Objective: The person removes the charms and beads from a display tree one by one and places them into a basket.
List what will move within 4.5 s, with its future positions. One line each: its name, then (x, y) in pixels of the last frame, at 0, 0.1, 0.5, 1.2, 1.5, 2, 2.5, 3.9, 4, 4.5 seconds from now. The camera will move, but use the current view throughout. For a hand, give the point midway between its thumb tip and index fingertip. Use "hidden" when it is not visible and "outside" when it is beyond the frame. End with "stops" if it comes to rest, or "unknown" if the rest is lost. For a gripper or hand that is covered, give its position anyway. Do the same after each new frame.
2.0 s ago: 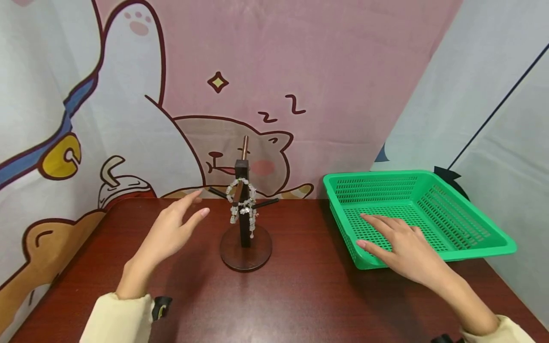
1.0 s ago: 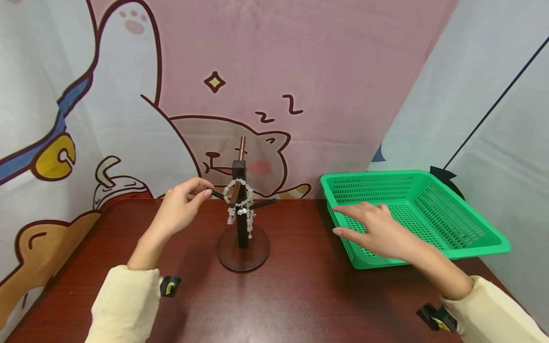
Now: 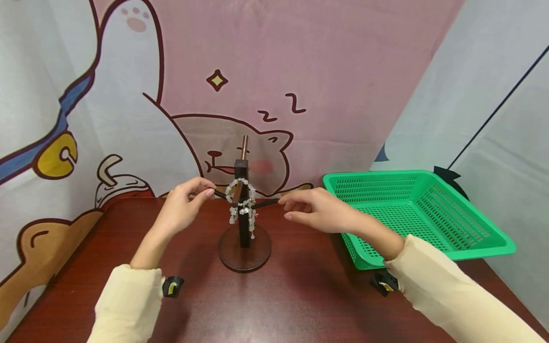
pale bead bracelet with charms: (241, 195) (241, 195) (241, 195) (240, 195) (240, 195) (240, 197) (237, 205) (251, 231) (253, 230) (280, 226)
right hand: (288, 212) (285, 210) (273, 205) (259, 193) (257, 194) (257, 197) (258, 206) (267, 222) (270, 221) (292, 220)

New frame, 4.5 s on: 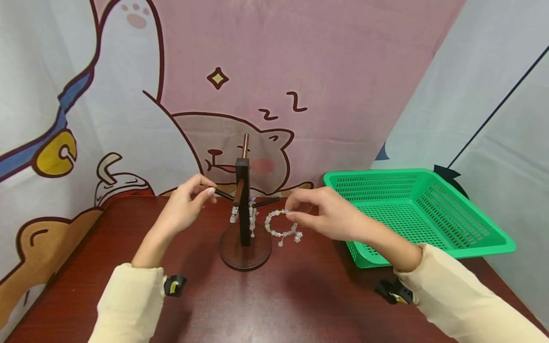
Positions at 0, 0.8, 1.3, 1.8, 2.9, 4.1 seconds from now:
pale bead bracelet with charms: (281, 225) (330, 220) (361, 222) (377, 236) (372, 243) (372, 243)
right hand: (293, 219) (345, 215) (377, 218) (392, 231) (368, 221) (299, 229)

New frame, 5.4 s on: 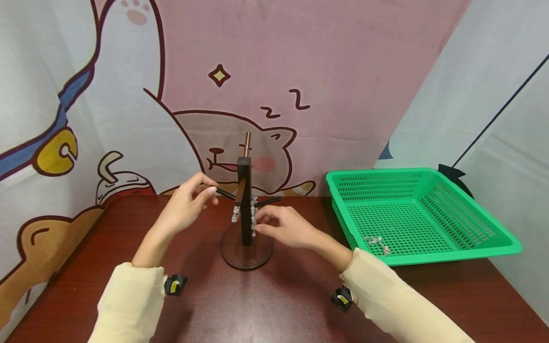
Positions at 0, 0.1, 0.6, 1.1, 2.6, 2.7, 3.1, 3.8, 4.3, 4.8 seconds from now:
clear bead bracelet with silver charm: (254, 215) (254, 215) (254, 216) (256, 215) (273, 211) (274, 210) (281, 209) (294, 209) (306, 209) (331, 214)
right hand: (261, 227) (260, 227) (257, 226) (260, 225) (285, 217) (287, 217) (294, 213) (307, 209) (322, 209) (349, 216)

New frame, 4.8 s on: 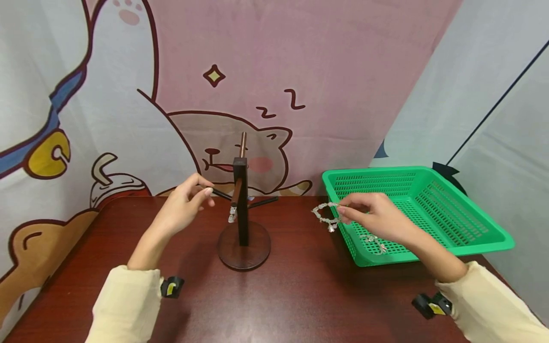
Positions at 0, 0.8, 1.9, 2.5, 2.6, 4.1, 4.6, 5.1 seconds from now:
clear bead bracelet with silver charm: (327, 213) (382, 237) (375, 238) stops
right hand: (346, 215) (400, 237) (375, 228) (332, 219) (328, 219) (275, 204) stops

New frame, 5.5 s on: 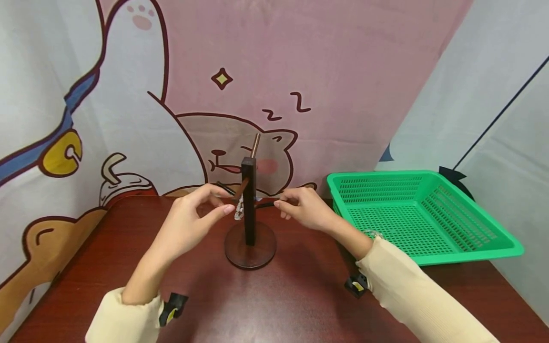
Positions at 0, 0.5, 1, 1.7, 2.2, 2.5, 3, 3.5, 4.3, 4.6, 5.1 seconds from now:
dark wooden display tree: (250, 210) (252, 209) (256, 210) (258, 212) stops
left hand: (235, 204) (238, 204) (232, 198) (219, 183) (220, 175) stops
right hand: (283, 209) (286, 214) (285, 220) (275, 234) (268, 239) (266, 241) (270, 232) (284, 206) (280, 188) (280, 191) (282, 193)

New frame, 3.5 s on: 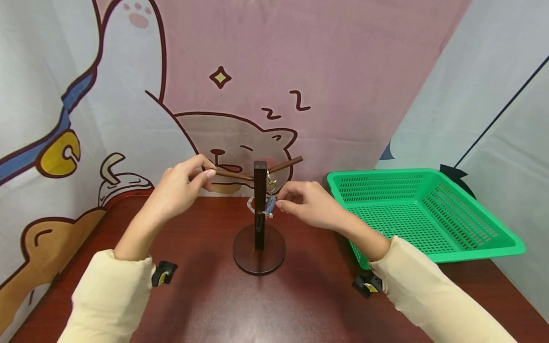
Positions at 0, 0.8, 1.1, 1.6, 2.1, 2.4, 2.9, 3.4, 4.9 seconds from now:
gold keychain with blue charm: (271, 192) (271, 192) (270, 194) (271, 194) (275, 192) (279, 190) (284, 188) (288, 187) (310, 186)
right hand: (284, 205) (279, 188) (280, 191) (281, 193) (286, 191) (290, 190) (296, 187) (302, 185) (325, 181)

